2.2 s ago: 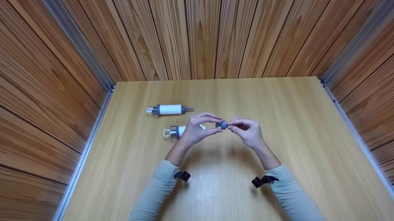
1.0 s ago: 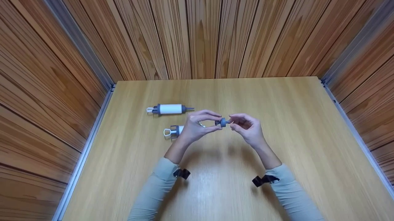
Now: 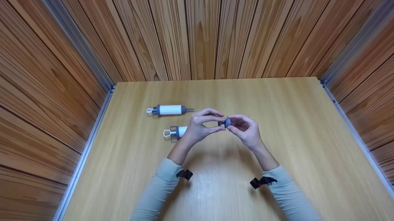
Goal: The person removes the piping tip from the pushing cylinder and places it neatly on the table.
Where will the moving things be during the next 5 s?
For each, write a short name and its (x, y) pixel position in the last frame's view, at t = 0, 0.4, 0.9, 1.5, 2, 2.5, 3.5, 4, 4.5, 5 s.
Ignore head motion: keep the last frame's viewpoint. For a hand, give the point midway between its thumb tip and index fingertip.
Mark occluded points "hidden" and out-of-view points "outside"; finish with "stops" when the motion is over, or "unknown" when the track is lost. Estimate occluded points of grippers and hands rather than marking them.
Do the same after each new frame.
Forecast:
gray piping tip: (223, 123) (223, 123) (223, 123) (225, 122) (229, 119) (236, 116) (239, 117) (239, 121) (238, 126) (237, 128)
gray coupler ring: (228, 122) (229, 121) (229, 121) (236, 118) (248, 114) (259, 111) (263, 113) (263, 118) (264, 124) (262, 126)
left hand: (228, 124) (226, 125) (226, 125) (225, 125) (230, 122) (237, 119) (239, 119) (241, 122) (238, 126) (238, 128)
right hand: (230, 124) (231, 122) (232, 122) (239, 119) (251, 115) (262, 112) (267, 114) (267, 119) (268, 124) (266, 126)

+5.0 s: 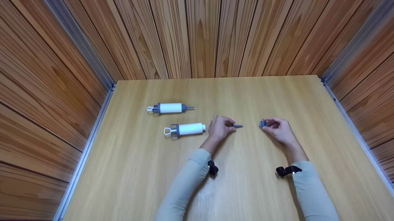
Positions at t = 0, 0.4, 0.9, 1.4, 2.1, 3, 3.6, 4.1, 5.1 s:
left hand: (238, 126) (238, 126) (238, 126) (239, 122) (230, 110) (206, 103) (188, 103) (179, 106) (174, 112)

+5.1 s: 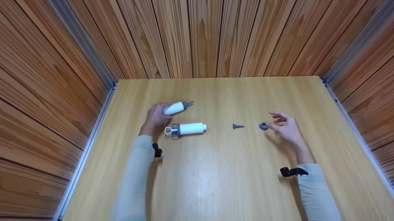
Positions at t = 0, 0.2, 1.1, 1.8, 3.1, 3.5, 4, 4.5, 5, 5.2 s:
white piping syringe cylinder: (173, 109) (173, 108) (171, 105) (172, 106) (183, 107) (189, 110) (195, 112) (200, 113) (205, 116) (208, 118)
gray nozzle with screw collar: (187, 104) (187, 104) (184, 99) (187, 100) (200, 103) (207, 107) (215, 111) (220, 112) (226, 116) (229, 119)
left hand: (175, 111) (174, 111) (171, 108) (172, 108) (184, 108) (190, 111) (197, 114) (201, 116) (207, 118) (210, 121)
right hand: (272, 119) (270, 116) (261, 112) (255, 111) (249, 111) (246, 113) (244, 113) (240, 114) (236, 116) (235, 119)

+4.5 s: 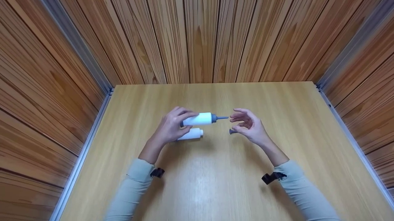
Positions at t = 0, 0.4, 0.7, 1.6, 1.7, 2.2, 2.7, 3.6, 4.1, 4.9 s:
white piping syringe cylinder: (197, 119) (202, 122) (205, 124) (212, 131) (212, 131) (213, 132) stops
gray nozzle with screw collar: (217, 118) (223, 122) (225, 124) (233, 130) (233, 131) (235, 131) (235, 132) stops
left hand: (198, 121) (204, 124) (207, 126) (212, 134) (212, 135) (216, 135) stops
right hand: (237, 119) (233, 122) (231, 125) (231, 131) (232, 132) (233, 132) stops

